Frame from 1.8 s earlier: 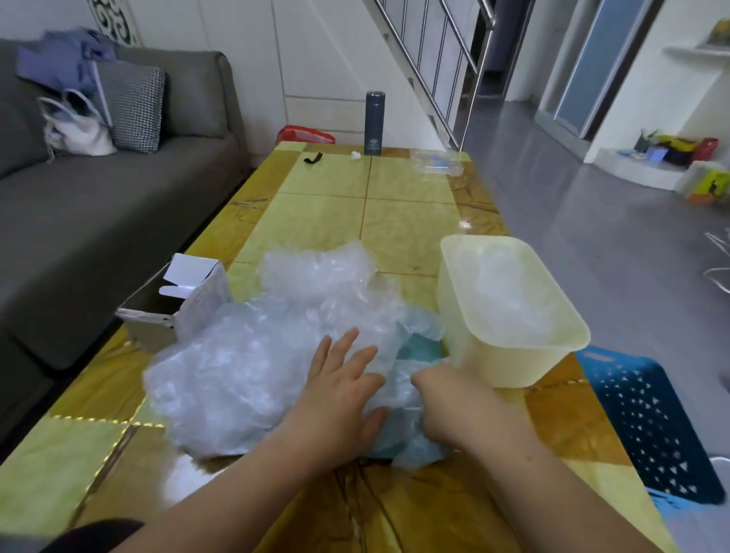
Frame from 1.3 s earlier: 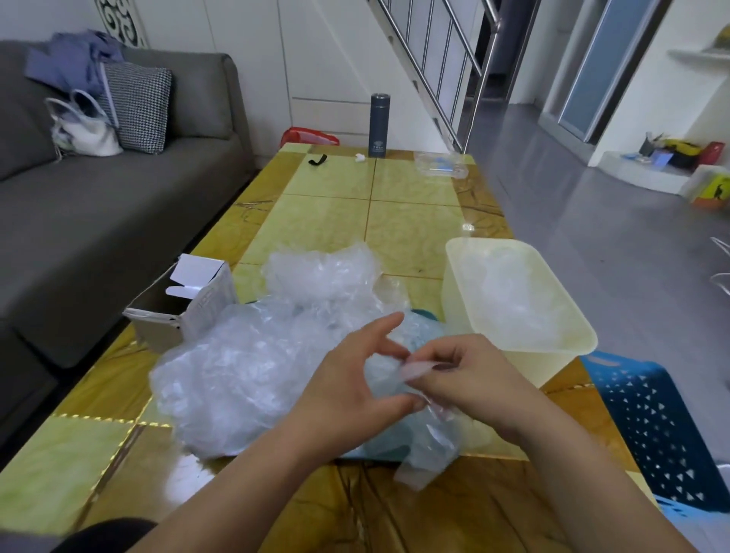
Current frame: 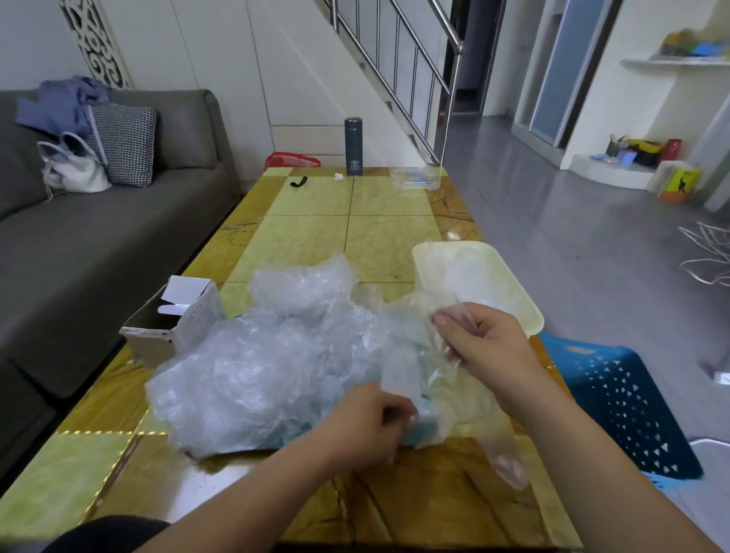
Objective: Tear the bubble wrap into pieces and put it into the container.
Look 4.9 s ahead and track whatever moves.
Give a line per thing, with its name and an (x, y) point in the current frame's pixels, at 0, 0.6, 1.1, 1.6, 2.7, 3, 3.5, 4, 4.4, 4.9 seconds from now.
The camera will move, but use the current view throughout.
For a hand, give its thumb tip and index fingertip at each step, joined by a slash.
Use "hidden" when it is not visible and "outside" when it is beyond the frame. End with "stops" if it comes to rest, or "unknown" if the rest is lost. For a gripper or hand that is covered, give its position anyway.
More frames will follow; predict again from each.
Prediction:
clear plastic glove: (456, 376) (417, 400) (399, 388) (415, 313) (457, 295) hidden hidden hidden hidden hidden
clear plastic glove: hidden hidden hidden hidden hidden hidden (349, 380) (372, 372) (344, 403) (371, 428)
left hand: (408, 414)/(414, 419) (348, 420)/(365, 384) (363, 364)/(364, 367) (386, 276)/(400, 278) (436, 244)/(438, 233) (392, 360)/(373, 342) (332, 365)/(340, 365) (376, 372)/(366, 389) (348, 385)/(360, 360) (362, 378)/(364, 385)
right hand: (439, 314)/(441, 336) (428, 357)/(405, 361) (413, 342)/(408, 348) (468, 241)/(474, 253) (451, 323)/(441, 307) (440, 294)/(449, 277) (380, 328)/(385, 315) (414, 356)/(389, 330) (376, 349)/(394, 330) (385, 349)/(384, 361)

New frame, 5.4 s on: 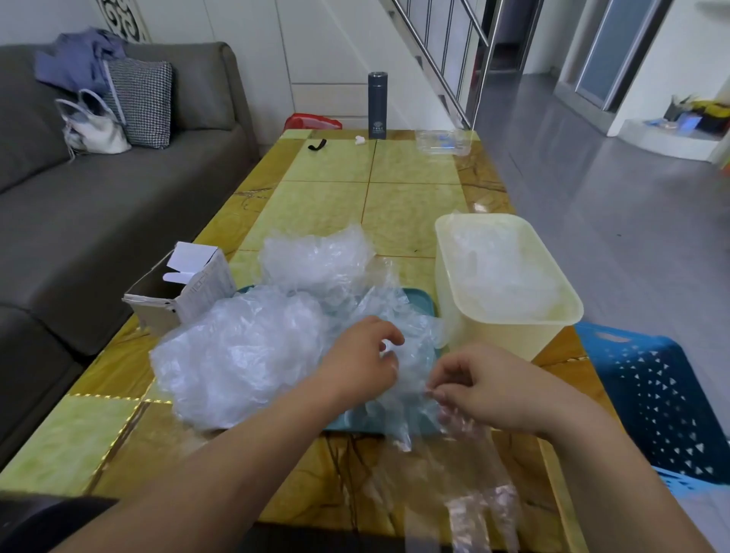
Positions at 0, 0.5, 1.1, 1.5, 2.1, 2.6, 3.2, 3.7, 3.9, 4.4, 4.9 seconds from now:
clear plastic glove: (445, 468) (433, 459) (390, 424) (396, 441) (333, 359) (402, 301) (461, 296) (518, 261) (510, 275) (482, 276) hidden
left hand: (392, 357)/(403, 345) (373, 332)/(380, 337) (357, 377)/(360, 371) (379, 374)/(372, 384) (238, 263)/(238, 253) (342, 236)/(339, 251) (430, 259)/(436, 234) (489, 215)/(490, 204) (472, 226)/(485, 226) (453, 212)/(464, 200) (366, 329)/(375, 326)
right hand: (435, 387)/(429, 398) (433, 378)/(428, 390) (406, 377)/(402, 382) (410, 395)/(416, 406) (379, 330)/(376, 338) (462, 238)/(460, 241) (489, 242)/(479, 240) (551, 207)/(542, 199) (533, 240)/(527, 222) (472, 300)/(463, 281) (459, 260)/(433, 233)

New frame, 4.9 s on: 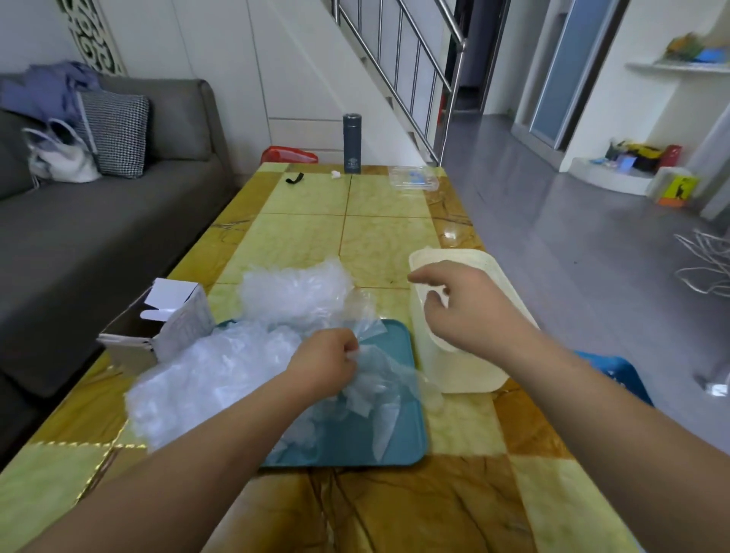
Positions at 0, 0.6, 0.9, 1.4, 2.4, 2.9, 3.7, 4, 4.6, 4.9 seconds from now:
clear plastic glove: (376, 382) (345, 403) (307, 421) (282, 415) (321, 429) (352, 468) (425, 361) (449, 301) (471, 301) (477, 305)
left hand: (346, 361)/(355, 358) (321, 387)/(313, 382) (290, 380)/(283, 371) (225, 390)/(217, 345) (283, 397)/(291, 400) (291, 393)/(287, 407) (331, 344)/(310, 343) (396, 284)/(400, 282) (454, 271)/(457, 251) (477, 263)/(481, 249)
right hand: (432, 296)/(408, 271) (329, 349)/(342, 380) (310, 392)/(321, 371) (275, 360)/(279, 366) (333, 427)/(334, 409) (358, 438)/(360, 441) (444, 290)/(443, 305) (497, 241)/(495, 256) (519, 254)/(511, 238) (483, 257)/(493, 240)

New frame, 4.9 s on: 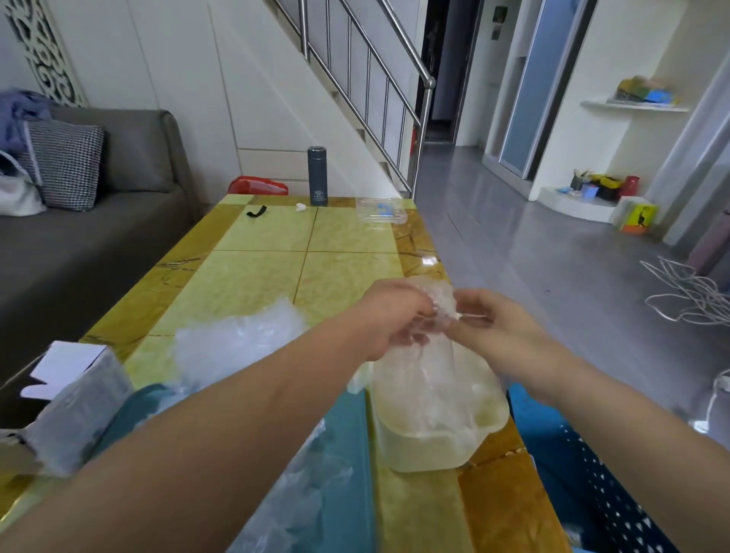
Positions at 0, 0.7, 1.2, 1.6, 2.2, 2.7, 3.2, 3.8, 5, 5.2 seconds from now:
clear plastic glove: (431, 371) (408, 362) (423, 354) (412, 356) hidden hidden hidden hidden hidden hidden
clear plastic glove: hidden hidden hidden hidden hidden (214, 473) (272, 447) (226, 530) outside (204, 545)
left hand: (431, 319)/(435, 304) (368, 317)/(357, 326) (422, 326)/(406, 315) (384, 345)/(388, 341) (313, 465)/(305, 430) (201, 390)/(196, 431) (224, 531)/(230, 430) (147, 470)/(153, 482) (104, 512)/(113, 534) (117, 525)/(141, 537)
right hand: (434, 316)/(448, 293) (442, 330)/(443, 350) (392, 388)/(399, 336) (408, 390)/(398, 359) (372, 354)/(375, 344) (219, 488)/(274, 414) (305, 434)/(296, 419) (300, 421)/(297, 436) (306, 459)/(293, 481) (323, 399)/(309, 412)

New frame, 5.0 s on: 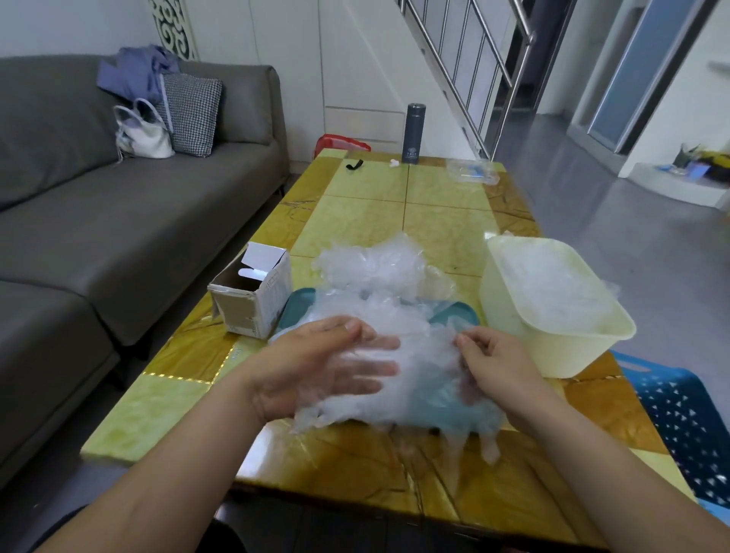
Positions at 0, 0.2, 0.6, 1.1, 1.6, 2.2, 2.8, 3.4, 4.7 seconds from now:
clear plastic glove: (405, 376) (417, 362) (528, 299) (557, 270) (542, 299) (520, 289) hidden hidden hidden
left hand: (360, 328)/(369, 340) (378, 332)/(387, 345) (502, 255)/(512, 267) (543, 223)/(544, 229) (536, 254)/(528, 252) (481, 244)/(481, 232) (390, 378)/(373, 340) (381, 351)/(371, 323) (358, 327)/(361, 331)
right hand: (464, 335)/(452, 349) (492, 287)/(478, 296) (582, 236)/(576, 254) (579, 250)/(583, 252) (548, 281)/(541, 258) (508, 317)/(507, 303) (406, 340)/(399, 317) (409, 361)/(411, 314) (448, 340)/(444, 361)

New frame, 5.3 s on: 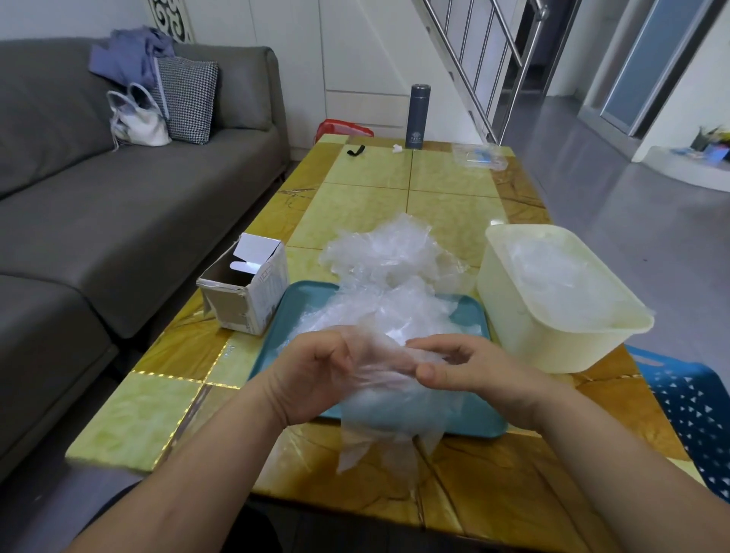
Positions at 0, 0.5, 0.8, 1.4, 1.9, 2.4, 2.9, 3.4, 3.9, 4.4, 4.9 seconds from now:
clear plastic glove: (394, 399) (406, 400) (421, 416) (428, 429) (390, 383) (406, 412) (414, 372) (534, 271) (572, 282) (544, 290) (532, 283)
left hand: (360, 365)/(428, 368) (376, 360)/(386, 364) (371, 347)/(359, 338) (351, 372)/(349, 378) (355, 323)/(352, 345) (344, 294)/(373, 343) (334, 303)/(347, 311) (528, 237)/(534, 252) (577, 217)/(579, 222) (545, 260)/(545, 248) (505, 241)/(508, 240)
right hand: (412, 376)/(398, 355) (424, 367)/(404, 357) (421, 375)/(420, 370) (415, 375)/(411, 379) (404, 354)/(401, 355) (419, 357)/(433, 376) (462, 336)/(463, 340) (576, 221)/(580, 239) (580, 229)/(569, 217) (543, 284)/(533, 257) (527, 316)/(503, 284)

